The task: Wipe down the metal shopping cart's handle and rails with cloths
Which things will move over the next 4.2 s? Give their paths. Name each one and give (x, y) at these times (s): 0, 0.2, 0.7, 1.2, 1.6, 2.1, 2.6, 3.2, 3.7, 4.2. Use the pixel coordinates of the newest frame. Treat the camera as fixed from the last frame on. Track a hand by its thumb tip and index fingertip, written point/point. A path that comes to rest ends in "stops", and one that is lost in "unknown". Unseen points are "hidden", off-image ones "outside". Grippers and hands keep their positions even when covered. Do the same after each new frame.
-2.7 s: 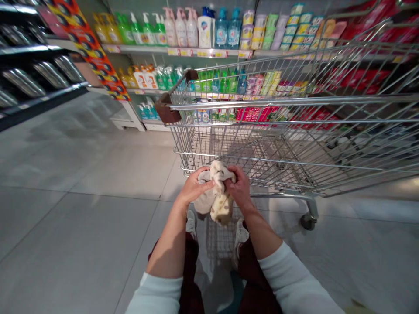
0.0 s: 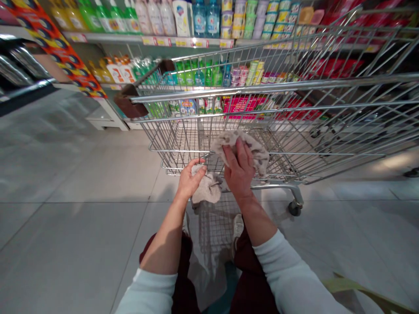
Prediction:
cream spotted cloth: (241, 150) (232, 157) (229, 168) (240, 159) (239, 157) (235, 171) (254, 161) (248, 163) (244, 172) (235, 174)
left hand: (205, 167)/(204, 163) (205, 167)/(204, 163) (205, 167)/(203, 162) (205, 168)/(203, 162) (205, 167)/(203, 161) (205, 166)/(202, 161) (205, 166)/(202, 162) (203, 166)/(201, 162) (202, 167)/(201, 162) (192, 167)/(187, 159)
right hand: (230, 160)/(222, 147) (228, 168)/(220, 161) (226, 169)/(224, 164) (225, 167)/(228, 156) (234, 163)/(229, 156) (232, 175)/(219, 171) (234, 167)/(233, 160) (242, 167)/(234, 162) (242, 170)/(240, 166) (230, 169)/(232, 170)

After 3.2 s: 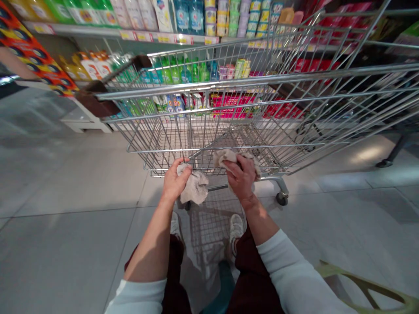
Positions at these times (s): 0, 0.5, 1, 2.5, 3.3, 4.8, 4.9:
metal shopping cart: (234, 123) (233, 122) (230, 121) (224, 121) stops
cream spotted cloth: (236, 161) (233, 170) (223, 173) (235, 158) (233, 160) (247, 165) (240, 169)
left hand: (191, 166)/(189, 162) (190, 168)/(189, 162) (180, 168)/(174, 160) (189, 167)/(183, 162) (187, 167)/(180, 162) stops
right hand: (230, 165)/(222, 161) (230, 168)/(228, 165) (218, 168)/(220, 169) (229, 161)/(222, 159) (229, 166)/(224, 162) (243, 163)/(243, 161) (239, 166)/(239, 163)

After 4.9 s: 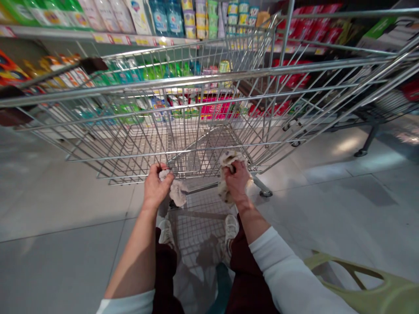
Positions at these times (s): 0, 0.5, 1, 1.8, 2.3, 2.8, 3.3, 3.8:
metal shopping cart: (206, 122) (205, 123) (206, 122) (202, 123) (193, 123) (180, 122) (180, 123) (189, 121)
cream spotted cloth: (229, 170) (236, 165) (233, 181) (235, 170) (226, 172) (217, 173) (217, 174) (224, 163)
plain off-white cloth: (175, 188) (174, 189) (174, 189) (174, 188) (162, 190) (155, 191) (166, 187) (173, 188)
left hand: (172, 173)/(165, 168) (170, 173)/(163, 168) (169, 173)/(162, 168) (168, 173)/(161, 168) (151, 175)/(145, 173) (144, 178)/(135, 174) (150, 177)/(141, 165) (161, 173)/(155, 165)
right hand: (228, 167)/(228, 165) (238, 160)/(239, 159) (229, 172)/(230, 168) (233, 160)/(237, 156) (222, 166)/(226, 163) (214, 168)/(218, 163) (213, 168)/(217, 166) (219, 165)/(223, 153)

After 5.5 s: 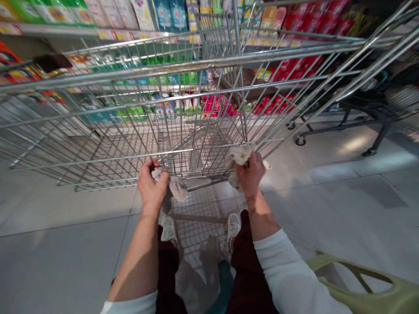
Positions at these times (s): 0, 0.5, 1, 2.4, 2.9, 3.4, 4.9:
cream spotted cloth: (241, 159) (232, 166) (240, 167) (246, 172) (264, 156) (250, 174) (239, 173)
right hand: (241, 160)/(240, 157) (234, 165)/(233, 161) (243, 159)/(244, 155) (245, 169)/(240, 163) (262, 160)/(260, 153) (247, 171)/(244, 166) (246, 164)/(250, 155)

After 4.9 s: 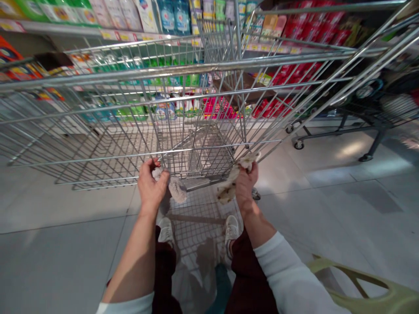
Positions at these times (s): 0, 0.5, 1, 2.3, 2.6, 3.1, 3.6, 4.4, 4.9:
cream spotted cloth: (238, 174) (240, 162) (235, 175) (230, 177) (224, 159) (216, 182) (209, 180) (207, 186) (209, 187)
right hand: (244, 166)/(249, 157) (234, 165)/(240, 151) (228, 178)/(223, 168) (216, 174)/(211, 166) (216, 167)/(210, 155) (209, 174)/(204, 166) (204, 175)/(198, 165) (204, 169)/(204, 163) (209, 170)/(210, 166)

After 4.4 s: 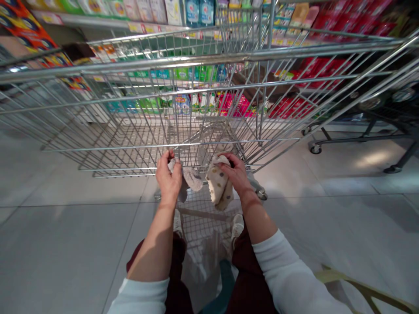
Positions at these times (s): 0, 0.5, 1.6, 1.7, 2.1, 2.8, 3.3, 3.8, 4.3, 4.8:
cream spotted cloth: (220, 181) (222, 183) (239, 167) (239, 165) (229, 157) (224, 161) (219, 175) (213, 161) (208, 171) (217, 165)
plain off-white cloth: (190, 178) (193, 179) (198, 182) (198, 182) (198, 184) (197, 185) (195, 187) (194, 188) (190, 193) (193, 190)
left hand: (178, 161)/(174, 152) (177, 161)/(175, 150) (188, 168)/(185, 157) (189, 168)/(185, 157) (189, 169)/(185, 158) (189, 170)/(183, 156) stops
right hand: (219, 164)/(218, 158) (223, 166)/(224, 163) (237, 165)/(244, 156) (235, 166)/(248, 155) (227, 163)/(222, 154) (218, 169)/(207, 162) (208, 178)/(198, 175) (204, 171)/(192, 165) (200, 179)/(193, 178) (209, 174)/(200, 170)

